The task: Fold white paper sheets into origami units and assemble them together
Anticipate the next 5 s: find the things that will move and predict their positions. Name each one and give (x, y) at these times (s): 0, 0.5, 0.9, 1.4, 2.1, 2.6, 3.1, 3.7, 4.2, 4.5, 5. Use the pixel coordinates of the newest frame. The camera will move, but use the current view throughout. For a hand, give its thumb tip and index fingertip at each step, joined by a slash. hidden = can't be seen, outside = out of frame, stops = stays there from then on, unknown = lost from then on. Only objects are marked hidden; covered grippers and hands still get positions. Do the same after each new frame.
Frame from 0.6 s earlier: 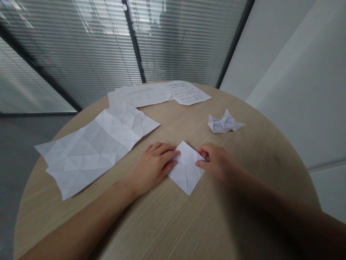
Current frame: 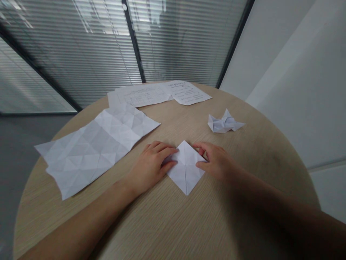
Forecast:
white folded origami paper: (186, 167) (184, 160) (184, 153) (184, 158) (184, 165) (183, 165) (187, 164) (189, 151) (186, 161) (191, 161) (182, 155)
left hand: (175, 161)/(178, 153) (168, 151)/(172, 150) (169, 157)/(173, 161) (173, 163)/(177, 166) (171, 160)/(177, 153) (184, 179)/(175, 167) (183, 176)/(176, 163) (171, 156)/(172, 160) (176, 154)/(176, 152) (194, 183)/(191, 151) (175, 161)/(179, 146)
right hand: (199, 164)/(192, 148) (199, 150)/(196, 154) (204, 150)/(196, 157) (196, 156)/(195, 156) (198, 158)/(188, 158) (187, 171)/(185, 162) (191, 172)/(187, 158) (189, 156)/(196, 151) (188, 166)/(183, 147) (186, 164)/(187, 148) (192, 158)/(186, 151)

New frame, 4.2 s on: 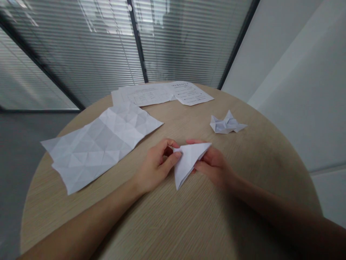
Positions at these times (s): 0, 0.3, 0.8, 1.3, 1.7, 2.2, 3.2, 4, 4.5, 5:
white folded origami paper: (189, 160) (194, 160) (185, 154) (185, 154) (187, 159) (185, 157) (185, 166) (189, 171) (189, 162) (188, 160)
left hand: (180, 153)/(179, 151) (197, 182)/(194, 150) (178, 159)/(182, 145) (184, 169)/(184, 150) (183, 157)/(179, 150) (176, 165)/(185, 169) (181, 167)/(177, 168) (186, 173)/(179, 164) (181, 157)/(180, 154) (188, 163)/(184, 158)
right hand: (191, 164)/(185, 147) (189, 163)/(190, 147) (194, 157)/(189, 150) (194, 163)/(189, 155) (192, 157)/(195, 147) (197, 159)/(190, 163) (191, 165)/(190, 166) (192, 172)/(191, 167) (187, 167)/(189, 165) (186, 165)/(190, 157)

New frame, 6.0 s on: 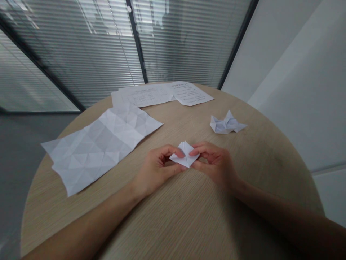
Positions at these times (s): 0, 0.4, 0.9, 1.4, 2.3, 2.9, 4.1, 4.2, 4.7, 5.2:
white folded origami paper: (185, 155) (185, 159) (185, 157) (184, 158) (185, 158) (187, 168) (190, 148) (191, 147) (233, 114) (230, 120)
left hand: (186, 166)/(182, 160) (184, 159)/(182, 151) (191, 171)/(186, 152) (185, 163)/(184, 150) (180, 160)/(185, 161) (183, 164)/(187, 170) (171, 150)/(172, 153) (171, 150)/(171, 152) (156, 140)/(153, 135) (145, 140)/(138, 134)
right hand: (190, 163)/(190, 157) (189, 161)/(191, 151) (198, 157)/(195, 163) (192, 161)/(194, 159) (191, 160)/(191, 160) (191, 164)/(191, 168) (215, 149)/(216, 153) (215, 147)/(216, 151) (248, 121)/(251, 122) (245, 121)/(247, 122)

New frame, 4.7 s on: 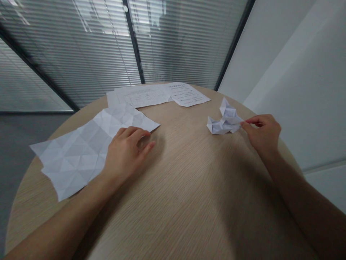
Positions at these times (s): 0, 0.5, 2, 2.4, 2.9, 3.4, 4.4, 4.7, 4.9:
white folded origami paper: (229, 115) (226, 121) stops
creased white paper sheet: (90, 152) (90, 151) (195, 160) (190, 190) (186, 190) (179, 153) (181, 169) (178, 171) (177, 171)
left hand: (153, 141)/(150, 136) (141, 141)/(134, 135) (169, 183)/(167, 190) (153, 200)/(157, 199) (150, 189)/(164, 178) (152, 158)/(153, 152) (170, 173)/(174, 167) (178, 190)/(174, 153) (175, 191)/(168, 150)
right hand: (244, 122)/(246, 123) (241, 122)/(243, 123) (248, 119)/(250, 119) (224, 137)/(222, 127) (218, 213)/(189, 168) (206, 154)/(198, 145) (193, 183)/(190, 167) (188, 197)/(179, 164) (197, 208)/(183, 163)

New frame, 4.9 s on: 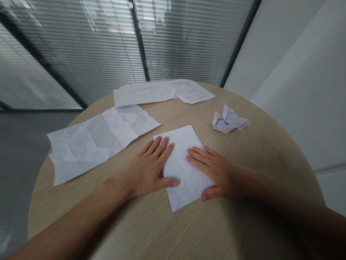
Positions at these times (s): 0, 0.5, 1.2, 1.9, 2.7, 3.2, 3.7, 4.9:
creased white paper sheet: (182, 165) (187, 164) (186, 161) (185, 152) (185, 152) (187, 147) (184, 150) (183, 152)
left hand: (179, 186)/(173, 146) (172, 178)/(178, 165) (170, 169)/(174, 166) (170, 156)/(173, 135) (175, 172)/(170, 142) (173, 164)/(174, 134) (181, 181)/(198, 179) (179, 190)/(196, 180)
right hand: (201, 203)/(187, 159) (208, 192)/(196, 164) (214, 207)/(196, 158) (204, 152)/(202, 132) (207, 163)/(199, 155) (204, 154)/(204, 129) (208, 165)/(196, 163) (198, 165)/(197, 162)

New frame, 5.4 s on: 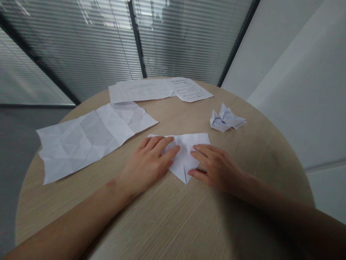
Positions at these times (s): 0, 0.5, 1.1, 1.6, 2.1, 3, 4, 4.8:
left hand: (170, 158)/(176, 152) (187, 179)/(174, 165) (183, 171)/(174, 159) (184, 173)/(177, 160) (175, 162)/(157, 159) (176, 156)/(158, 123) (168, 154)/(167, 152) (170, 161)/(177, 158)
right hand: (190, 171)/(191, 159) (190, 171)/(193, 161) (187, 151)/(187, 129) (191, 156)/(183, 154) (206, 153)/(205, 156) (202, 142)/(207, 145) (197, 161)/(203, 161) (207, 161)/(197, 163)

